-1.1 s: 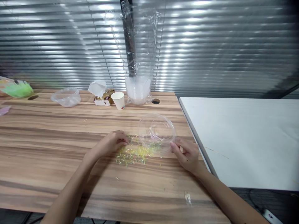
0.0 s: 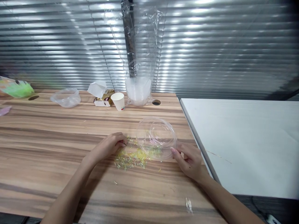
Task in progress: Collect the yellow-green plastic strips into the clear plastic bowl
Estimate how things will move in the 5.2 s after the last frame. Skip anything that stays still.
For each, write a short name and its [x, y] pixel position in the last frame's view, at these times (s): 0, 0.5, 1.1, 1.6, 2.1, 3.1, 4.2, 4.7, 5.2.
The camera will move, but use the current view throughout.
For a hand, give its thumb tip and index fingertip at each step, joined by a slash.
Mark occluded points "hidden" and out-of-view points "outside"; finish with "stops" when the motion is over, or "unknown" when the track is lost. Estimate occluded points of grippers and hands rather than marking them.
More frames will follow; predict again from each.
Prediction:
clear plastic bowl: [157, 138] [155, 140] [154, 141] [151, 146] [149, 148] [149, 138] [151, 140] [151, 139] [149, 138]
left hand: [121, 143]/[125, 146] [122, 142]/[124, 145] [129, 139]/[127, 141] [141, 147]/[140, 149] [135, 150]/[145, 146] [137, 155]/[137, 130] [136, 157]/[136, 131] [136, 157]/[136, 130] [138, 156]/[137, 131]
right hand: [173, 147]/[175, 160] [171, 149]/[173, 160] [171, 149]/[173, 160] [167, 156]/[172, 169] [167, 157]/[174, 170] [160, 157]/[151, 153] [154, 148]/[146, 144] [155, 146]/[148, 144] [152, 145]/[143, 139]

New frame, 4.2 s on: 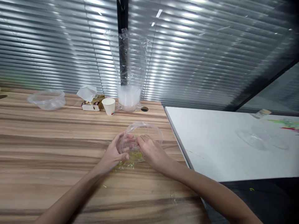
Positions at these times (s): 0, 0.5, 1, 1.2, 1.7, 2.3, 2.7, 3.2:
clear plastic bowl: [141, 141] [141, 140] [140, 139] [138, 137] stops
right hand: [144, 150]/[136, 146] [144, 147]/[138, 146] [141, 147]/[134, 142] [142, 147]/[134, 144] [145, 148]/[136, 146] [145, 145]/[138, 145] [140, 144]/[134, 144] [137, 145]/[129, 144]

